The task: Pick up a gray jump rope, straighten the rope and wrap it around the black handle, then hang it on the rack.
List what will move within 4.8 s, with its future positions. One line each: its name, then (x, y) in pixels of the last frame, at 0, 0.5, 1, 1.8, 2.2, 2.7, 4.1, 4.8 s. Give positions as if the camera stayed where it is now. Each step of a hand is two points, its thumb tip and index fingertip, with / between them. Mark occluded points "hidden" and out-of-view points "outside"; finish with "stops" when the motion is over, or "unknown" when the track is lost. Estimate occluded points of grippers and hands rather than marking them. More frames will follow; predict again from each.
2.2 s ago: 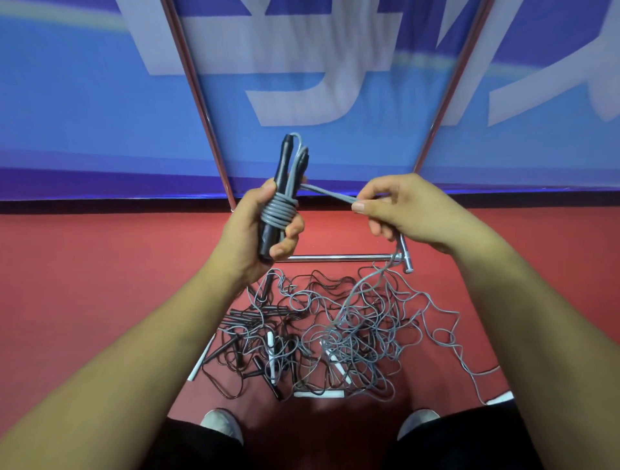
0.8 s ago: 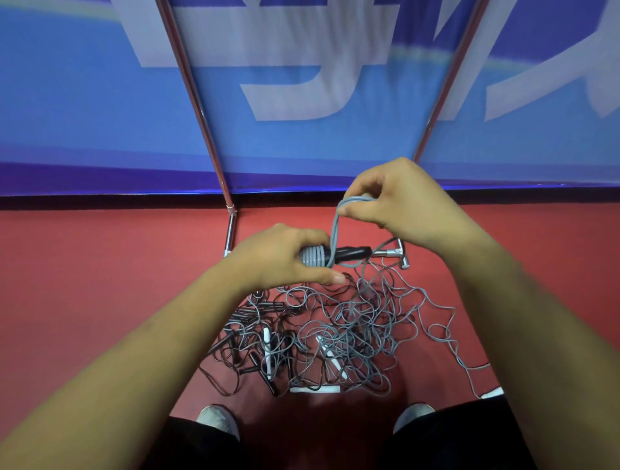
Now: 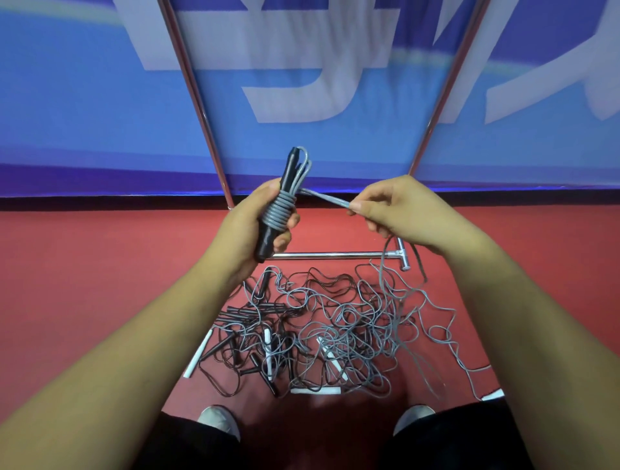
gray jump rope with black handles: (280, 208) (275, 216) (307, 253) (304, 241) (276, 214) (269, 217) (290, 228) (272, 219)
left hand: (279, 182)/(296, 188) (282, 193)/(284, 203) (318, 255)/(313, 244) (314, 219)/(331, 237) (274, 183)/(295, 187) (272, 189)/(281, 195) (295, 192)/(307, 185) (277, 187)/(281, 191)
right hand: (351, 205)/(350, 215) (352, 220)/(350, 220) (329, 222)/(332, 229) (354, 212)/(359, 218) (351, 214)/(357, 217) (346, 218)/(355, 224) (344, 209)/(353, 219) (344, 214)/(352, 216)

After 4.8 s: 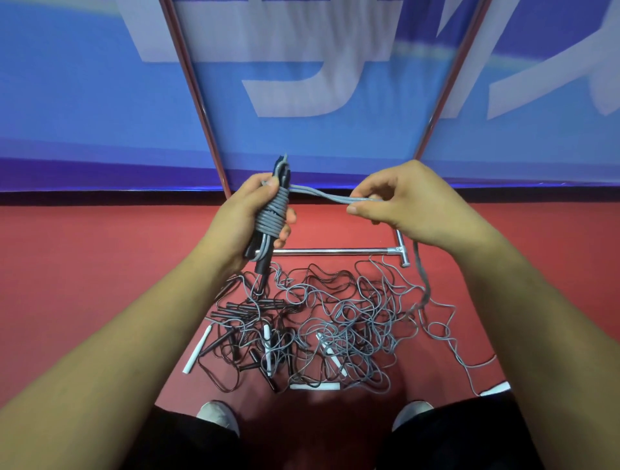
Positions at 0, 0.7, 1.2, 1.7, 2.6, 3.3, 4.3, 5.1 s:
gray jump rope with black handles: (272, 213) (323, 259) (305, 247) (290, 228) (314, 260) (291, 234) (289, 235) (328, 256)
left hand: (278, 181)/(281, 185) (348, 276)/(330, 267) (324, 214)/(324, 230) (298, 188)/(320, 200) (340, 272)/(334, 269) (308, 195)/(322, 211) (302, 193)/(311, 198) (358, 269)/(348, 262)
right hand: (346, 208)/(354, 211) (336, 220)/(339, 222) (344, 201)/(353, 210) (345, 210)/(345, 218) (332, 245)/(334, 249) (351, 196)/(349, 201) (350, 215)/(350, 221) (341, 224)/(347, 231)

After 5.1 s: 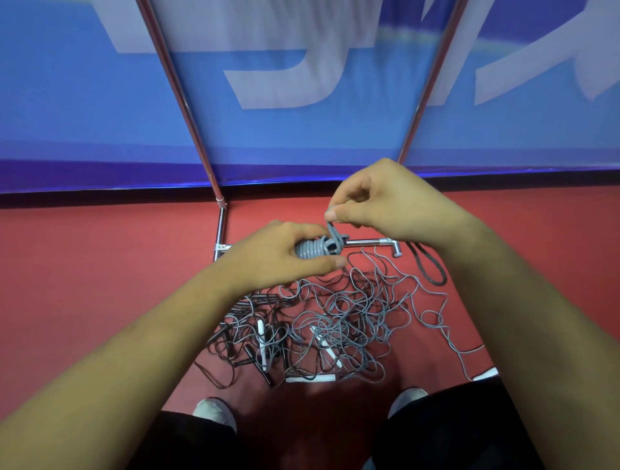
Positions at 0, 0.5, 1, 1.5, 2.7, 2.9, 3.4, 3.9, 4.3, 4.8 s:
gray jump rope with black handles: (314, 248) (270, 219) (258, 206) (292, 230) (271, 220) (277, 222) (309, 254) (265, 219) (266, 213) (303, 221)
left hand: (344, 260)/(335, 254) (271, 167)/(298, 188) (268, 170)/(293, 166) (298, 243)/(298, 221) (269, 177)/(299, 186) (283, 183)/(298, 192) (322, 252)/(332, 247) (268, 173)/(289, 192) (275, 178)/(307, 183) (304, 224)/(310, 223)
right hand: (326, 215)/(332, 222) (355, 188)/(354, 196) (336, 206)/(337, 218) (311, 231)/(317, 240) (337, 203)/(332, 216) (332, 208)/(332, 220) (322, 229)/(324, 237) (340, 208)/(346, 222) (344, 221)/(351, 235) (328, 231)/(336, 240)

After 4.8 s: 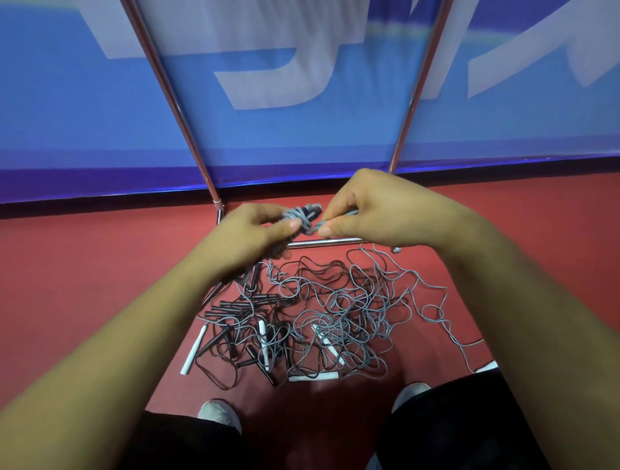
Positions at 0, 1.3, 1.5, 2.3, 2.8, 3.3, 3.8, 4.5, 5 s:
gray jump rope with black handles: (295, 220) (276, 220) (277, 221) (284, 223) (291, 227) (267, 205) (223, 180) hidden outside
left hand: (297, 223)/(303, 222) (284, 178)/(297, 188) (287, 181)/(301, 188) (293, 194)/(306, 172) (299, 200)/(306, 182) (296, 213)/(293, 192) (259, 165)/(255, 150) outside outside
right hand: (321, 229)/(329, 237) (325, 168)/(318, 160) (322, 166)/(324, 147) (312, 185)/(320, 185) (314, 189)/(313, 181) (304, 189)/(308, 192) (295, 105)/(294, 108) outside outside

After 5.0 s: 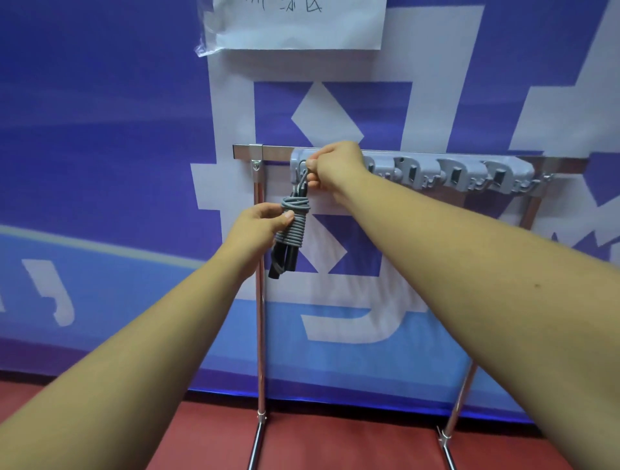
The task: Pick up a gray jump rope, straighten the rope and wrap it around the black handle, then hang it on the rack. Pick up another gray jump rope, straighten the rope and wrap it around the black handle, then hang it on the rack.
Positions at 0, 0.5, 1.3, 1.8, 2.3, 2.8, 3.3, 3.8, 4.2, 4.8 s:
gray jump rope with black handles: (292, 227) (287, 232) (305, 312) (305, 312) (305, 312) (305, 312) (305, 312) (305, 312) hidden hidden
left hand: (290, 214)/(294, 211) (286, 220)/(287, 219) (302, 421)/(300, 423) outside outside outside outside outside outside outside
right hand: (312, 167)/(312, 163) (307, 175)/(306, 173) (349, 420)/(356, 412) outside outside outside (394, 429)/(397, 458) outside outside outside

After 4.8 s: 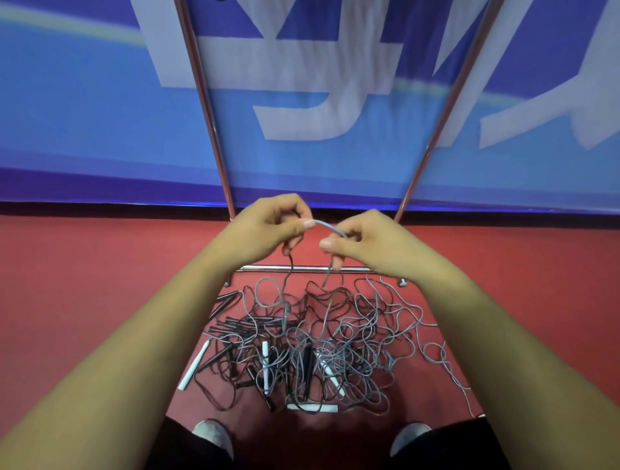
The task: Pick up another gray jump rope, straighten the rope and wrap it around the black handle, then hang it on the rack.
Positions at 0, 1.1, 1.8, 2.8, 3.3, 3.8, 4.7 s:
gray jump rope with black handles: (325, 233) (335, 211) (323, 230) (325, 215) (322, 236) (335, 195) (327, 211)
left hand: (309, 223)/(304, 229) (290, 260)/(284, 270) (308, 263)/(301, 271) (279, 259)/(273, 263) (311, 233)/(312, 238) (285, 240)/(281, 239) (310, 234)/(306, 232)
right hand: (322, 246)/(327, 252) (384, 173)/(377, 184) (344, 207)/(340, 216) (376, 175)/(371, 188) (319, 261)/(319, 250) (373, 224)/(375, 224) (366, 220)/(387, 172)

